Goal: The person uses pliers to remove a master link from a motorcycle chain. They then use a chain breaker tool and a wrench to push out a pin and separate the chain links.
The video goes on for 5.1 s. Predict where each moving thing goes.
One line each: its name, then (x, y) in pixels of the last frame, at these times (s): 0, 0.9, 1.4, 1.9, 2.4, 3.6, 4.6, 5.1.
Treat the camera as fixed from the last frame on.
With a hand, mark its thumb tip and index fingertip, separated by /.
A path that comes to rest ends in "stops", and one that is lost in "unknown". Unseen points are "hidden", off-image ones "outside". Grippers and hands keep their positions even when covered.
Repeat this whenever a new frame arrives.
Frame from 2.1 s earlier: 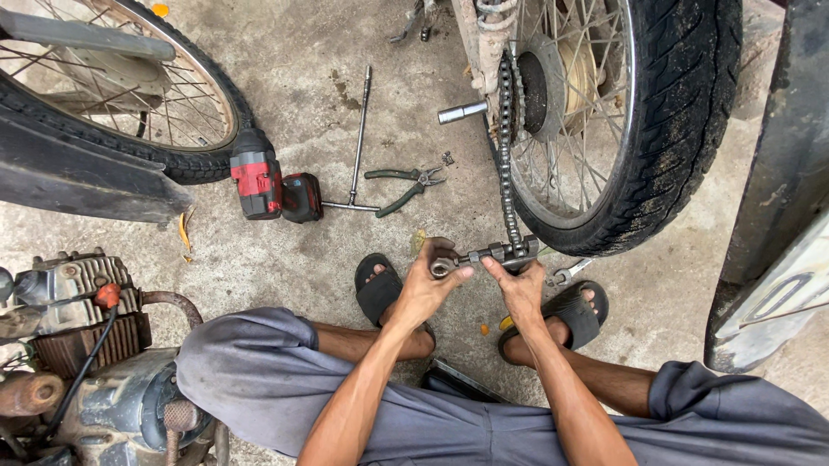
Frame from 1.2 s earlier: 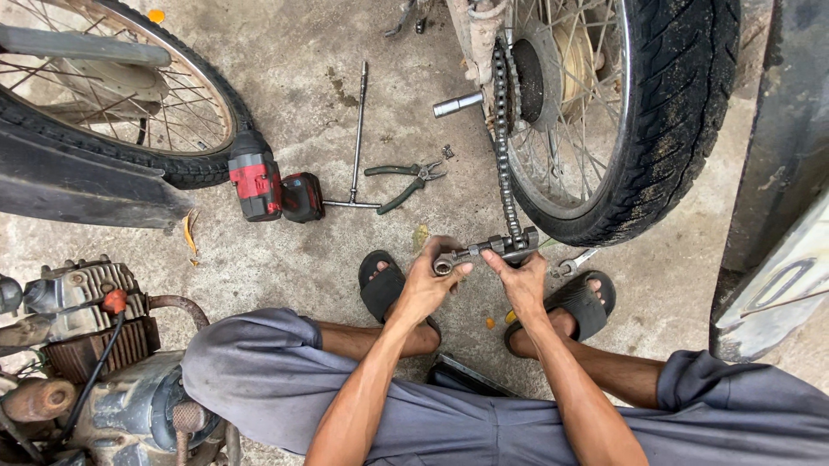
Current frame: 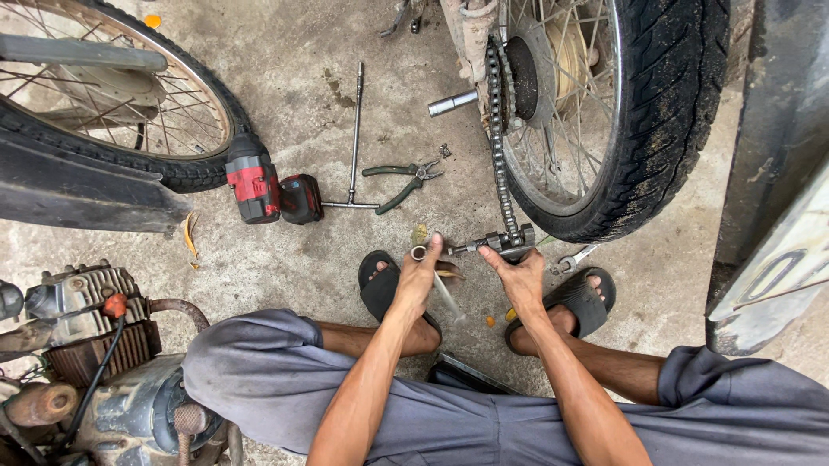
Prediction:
silver combination wrench: (439, 285) (422, 232) stops
dark steel chain breaker tool: (495, 242) (497, 248) (501, 250) (498, 254) (494, 249) (471, 205) (479, 221) (491, 224)
motorcycle drive chain: (499, 158) (498, 161) (500, 158) (497, 159) (494, 159) (473, 136) (481, 142) (483, 140)
left hand: (439, 234)/(442, 245) (478, 252)/(473, 261) (476, 247)/(476, 252) (485, 267)/(476, 261) (475, 241)/(478, 265) (455, 224)/(450, 217) (465, 228)/(467, 235) (472, 243)/(469, 232)
right hand: (483, 249)/(496, 256) (533, 241)/(504, 274) (541, 243)/(504, 272) (533, 238)/(500, 270) (525, 234)/(506, 256) (488, 202)/(484, 206) (506, 223)/(501, 234) (519, 214)/(514, 223)

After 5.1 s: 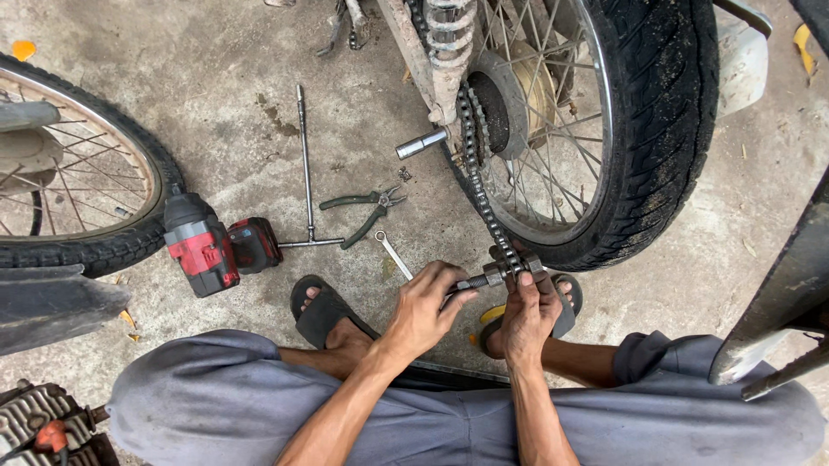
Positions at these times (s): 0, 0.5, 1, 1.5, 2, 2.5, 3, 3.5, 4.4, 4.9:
dark steel chain breaker tool: (494, 274) (492, 275) (512, 281) (515, 284) (510, 284) (504, 286) (504, 285) (506, 287) (502, 293) (500, 291)
left hand: (475, 294)/(468, 281) (480, 291)/(476, 281) (493, 296)/(496, 289) (499, 308)/(496, 283) (484, 306)/(482, 297) (486, 304)/(486, 292) (482, 296)/(482, 293) (482, 291)/(468, 297) (488, 311)/(485, 293) (484, 310)/(482, 292)
right hand: (525, 266)/(521, 275) (528, 268)/(517, 275) (545, 288)/(538, 286) (550, 291)/(540, 293) (549, 291)/(545, 294) (532, 296)/(521, 297) (529, 295)/(517, 296) (546, 286)/(534, 296) (528, 297)/(513, 299) (525, 297)/(519, 291)

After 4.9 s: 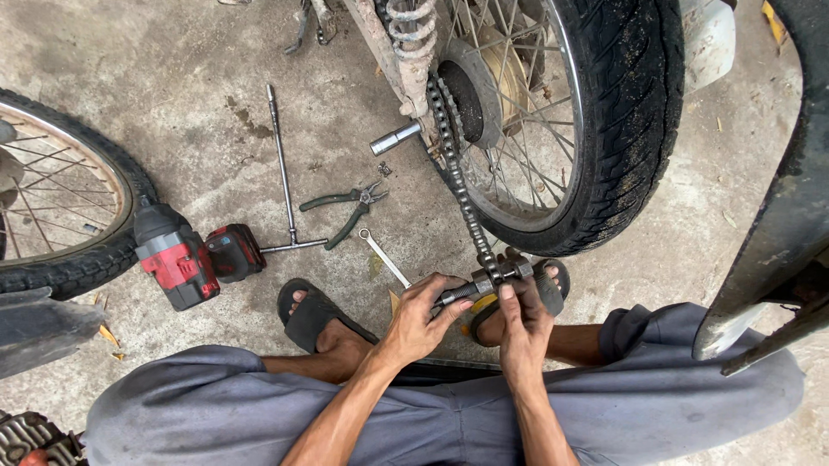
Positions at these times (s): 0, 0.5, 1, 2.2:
dark steel chain breaker tool: (483, 282) (437, 254) (369, 244) (369, 244)
left hand: (469, 303)/(466, 284) (427, 271)/(426, 263) (452, 258)/(445, 268) (463, 275)/(456, 286)
right hand: (509, 287)/(503, 280) (475, 302)/(471, 298) (458, 299)/(450, 303) (464, 293)/(456, 307)

